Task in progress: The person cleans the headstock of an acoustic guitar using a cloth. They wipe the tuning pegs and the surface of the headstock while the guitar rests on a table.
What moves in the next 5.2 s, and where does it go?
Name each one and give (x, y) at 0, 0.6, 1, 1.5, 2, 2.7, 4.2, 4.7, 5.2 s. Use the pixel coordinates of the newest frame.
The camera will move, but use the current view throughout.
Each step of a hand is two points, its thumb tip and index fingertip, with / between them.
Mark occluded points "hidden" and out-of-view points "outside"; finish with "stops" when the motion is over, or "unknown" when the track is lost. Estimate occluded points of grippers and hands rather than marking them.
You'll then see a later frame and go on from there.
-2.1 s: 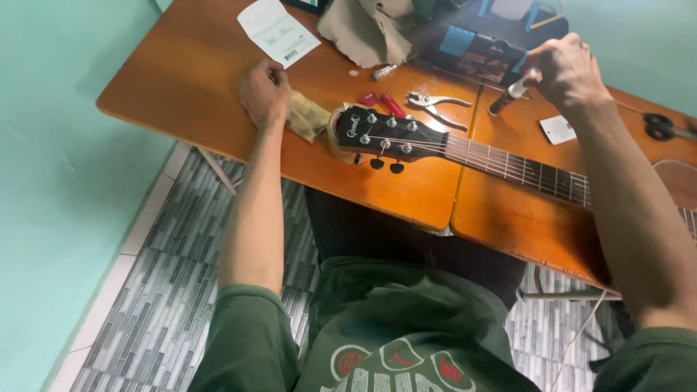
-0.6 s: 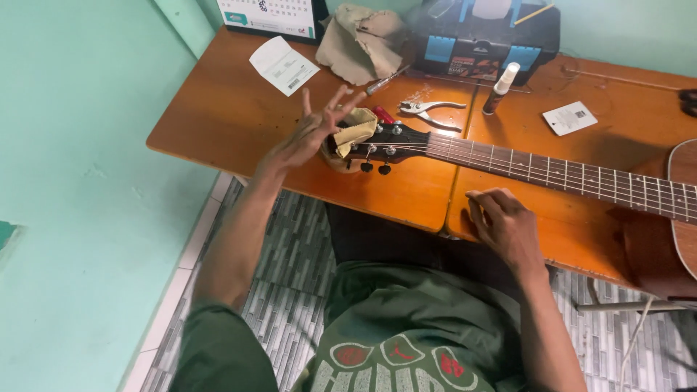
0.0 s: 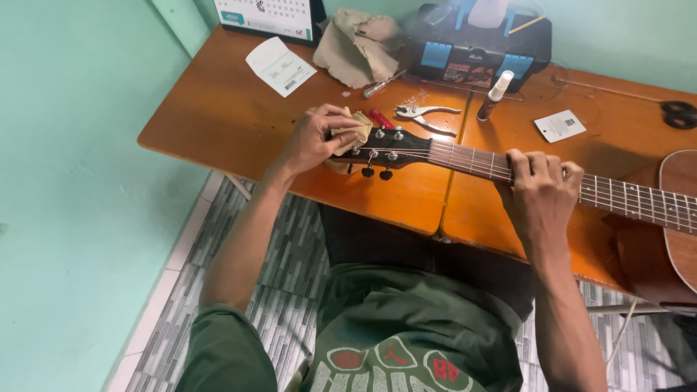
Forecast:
small yellow cleaning cloth: (352, 131) (357, 134) (366, 135) (250, 118) (336, 137) (348, 135) (329, 164) (360, 181) (353, 192)
left hand: (356, 142)/(360, 126) (338, 114)/(347, 104) (366, 155)/(368, 137) (241, 85)/(243, 95) (337, 133)/(347, 114) (358, 158)/(350, 120) (342, 185)/(335, 159) (361, 182)/(359, 175) (365, 168)/(340, 160)
right hand: (502, 168)/(513, 150) (501, 149)/(505, 152) (503, 149)/(505, 153) stops

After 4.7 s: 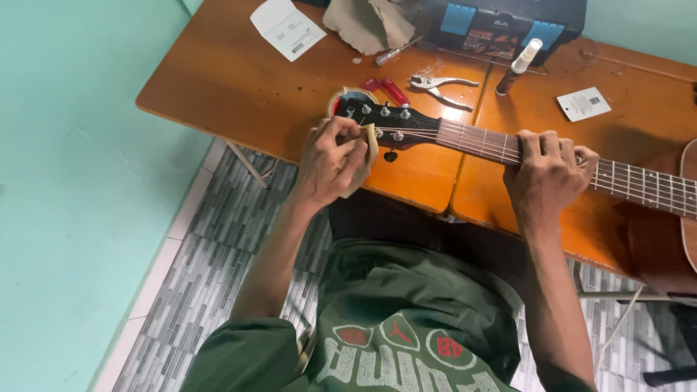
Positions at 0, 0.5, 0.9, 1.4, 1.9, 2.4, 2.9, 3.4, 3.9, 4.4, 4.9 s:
small yellow cleaning cloth: (366, 152) (358, 164) (379, 153) (391, 145) (408, 147) (360, 164) (368, 163) (392, 153) (406, 141) (407, 135) (398, 140)
left hand: (368, 153)/(365, 146) (372, 139)/(346, 130) (391, 142)/(376, 144) (389, 144)/(392, 135) (424, 137)/(423, 136) (366, 132)/(360, 117) (376, 137)/(300, 81) (394, 153)/(388, 145) (428, 163)/(415, 136) (407, 160)/(410, 137) (399, 155)/(409, 149)
right hand: (525, 128)/(522, 135) (523, 129)/(523, 134) (528, 130)/(524, 134) (524, 130)/(522, 134) (523, 133)/(521, 134) (519, 131)/(523, 136) (518, 133)/(522, 136) (517, 133)/(521, 133) (514, 134)/(521, 134) (451, 154)/(452, 130) (417, 136)/(421, 138)

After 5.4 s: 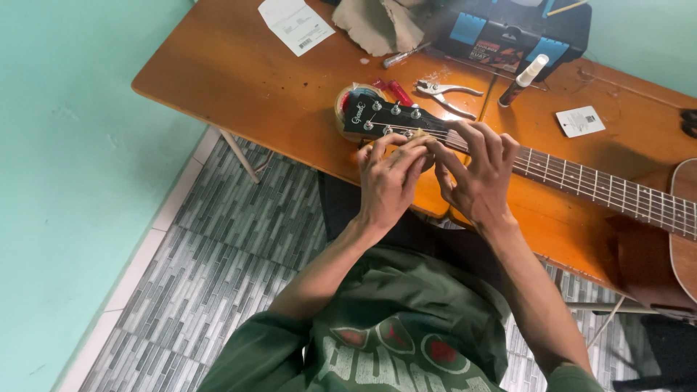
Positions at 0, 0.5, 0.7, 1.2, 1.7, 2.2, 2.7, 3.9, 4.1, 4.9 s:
small yellow cleaning cloth: (419, 146) (417, 148) (414, 150) (420, 143) (416, 145) (415, 143) (410, 139) (400, 153) (399, 150) (399, 132)
left hand: (425, 158)/(428, 149) (418, 161)/(417, 149) (417, 167)/(422, 142) (409, 179)/(412, 130) (408, 178)/(409, 131) (407, 186)/(407, 130) (411, 183)/(415, 136) (354, 100)/(368, 82) (352, 99)/(369, 81) (337, 99)/(361, 71)
right hand: (442, 153)/(433, 146) (433, 157)/(429, 141) (432, 155)/(427, 142) (428, 158)/(427, 143) (428, 161)/(423, 141) (430, 151)/(429, 130) (431, 143)/(416, 124) (424, 115)/(405, 120) (415, 111)/(386, 113) (388, 102)/(370, 80)

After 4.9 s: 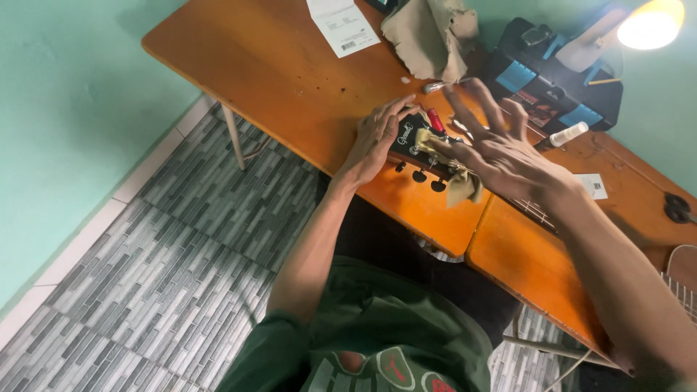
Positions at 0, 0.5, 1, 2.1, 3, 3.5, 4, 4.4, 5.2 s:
small yellow cleaning cloth: (452, 172) (468, 181) (468, 179) (464, 167) (425, 137) (421, 135) (425, 137) (460, 163) (436, 139)
left hand: (393, 122)/(413, 94) (407, 126)/(422, 111) stops
right hand: (453, 141)/(430, 110) (494, 148)/(457, 154) (485, 161)/(469, 143) (479, 154)/(451, 147) (441, 150)/(426, 140) (428, 153)/(417, 145) (445, 151)/(424, 130) (481, 169)/(459, 164) (459, 156)/(434, 139)

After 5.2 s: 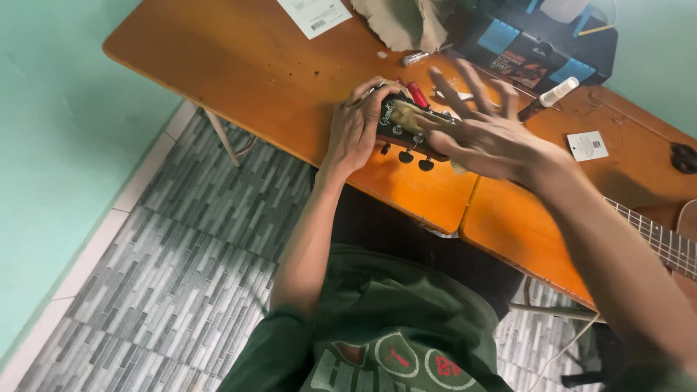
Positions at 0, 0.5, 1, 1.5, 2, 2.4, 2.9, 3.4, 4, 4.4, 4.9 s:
small yellow cleaning cloth: (409, 118) (439, 138) (409, 119) (396, 113) (396, 104) (444, 134) (370, 123) (378, 80) (380, 120) (398, 77) (479, 117)
left hand: (374, 103)/(399, 88) (372, 104)/(398, 88) (373, 102)/(397, 90) (373, 110)/(399, 89) (373, 107)/(392, 86) (370, 108)/(397, 88) (343, 106)/(375, 59) (337, 88)/(372, 69) (336, 91)/(385, 67) (344, 89)/(382, 72) (354, 98)/(396, 91)
right hand: (432, 133)/(410, 118) (462, 139)/(436, 128) (437, 149)/(413, 123) (410, 116)/(450, 153) (415, 127)/(398, 122) (463, 136)/(430, 123) (378, 118)/(368, 126) (387, 76)/(378, 78) (387, 121)/(386, 127) (423, 72)/(415, 74) (497, 116)/(485, 104)

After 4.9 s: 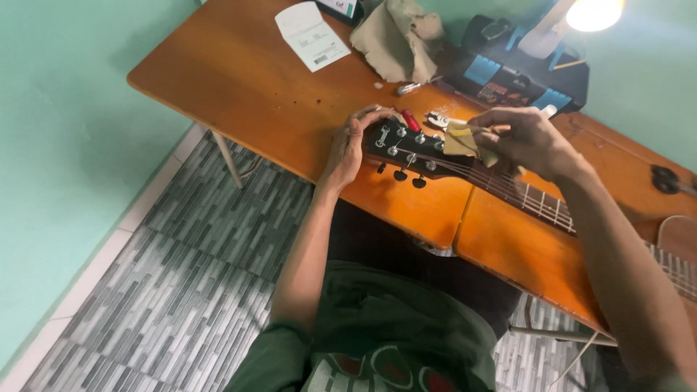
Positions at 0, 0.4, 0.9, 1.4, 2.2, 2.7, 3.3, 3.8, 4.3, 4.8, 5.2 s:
small yellow cleaning cloth: (466, 142) (475, 151) (481, 141) (476, 143) (473, 132) (463, 159) (481, 157) (477, 145) (463, 170) (492, 143) (476, 146)
left hand: (353, 123)/(390, 118) (354, 123)/(391, 117) (354, 123)/(391, 117) (354, 123)/(390, 116) (443, 134)/(451, 108) (451, 130)/(470, 110) (469, 160)/(454, 76) (452, 135)/(461, 115) (473, 161)/(487, 146) (454, 143)/(472, 142) (430, 138)/(448, 143)
right hand: (482, 141)/(471, 130) (478, 147)/(469, 153) (473, 135)/(472, 138) (492, 148)/(462, 116) (485, 155)/(473, 116) (459, 176)/(460, 118) (482, 114)/(474, 116) (486, 141)/(482, 139) (505, 176)/(474, 129) (491, 139)/(486, 147) (460, 151)/(458, 145)

